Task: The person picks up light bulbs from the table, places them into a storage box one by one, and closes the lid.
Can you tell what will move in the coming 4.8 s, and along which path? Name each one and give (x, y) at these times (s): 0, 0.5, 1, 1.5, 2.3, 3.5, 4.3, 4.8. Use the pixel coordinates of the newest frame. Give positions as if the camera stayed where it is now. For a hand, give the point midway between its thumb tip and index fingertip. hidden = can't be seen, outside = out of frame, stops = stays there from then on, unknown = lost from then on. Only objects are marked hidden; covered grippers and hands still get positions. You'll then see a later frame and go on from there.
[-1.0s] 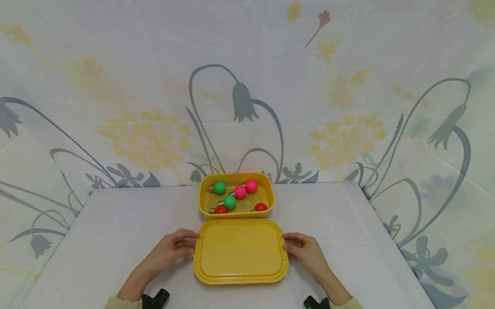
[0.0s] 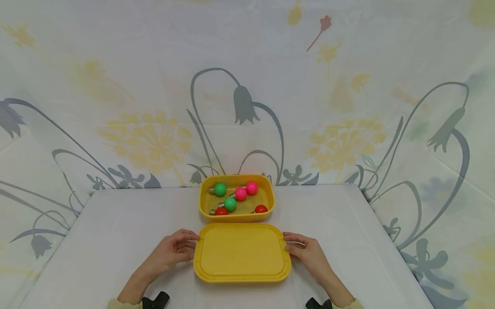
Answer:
yellow plastic box lid: (242, 252) (242, 251) (242, 251) (240, 248) (240, 245) (240, 239) (239, 236) (238, 233)
left hand: (202, 245) (202, 245) (202, 245) (200, 243) (199, 244) (198, 238) (198, 233) (198, 232)

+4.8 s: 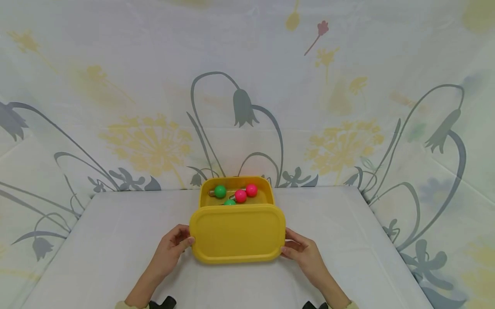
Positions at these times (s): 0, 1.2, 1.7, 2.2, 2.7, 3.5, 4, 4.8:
yellow plastic box lid: (237, 234) (240, 228) (241, 226) (241, 226) (240, 221) (239, 216) (240, 213) (238, 206)
left hand: (198, 233) (199, 236) (201, 233) (203, 231) (204, 230) (203, 226) (204, 222) (204, 214)
right hand: (283, 236) (285, 236) (286, 236) (285, 233) (284, 225) (279, 225) (279, 222) (278, 215)

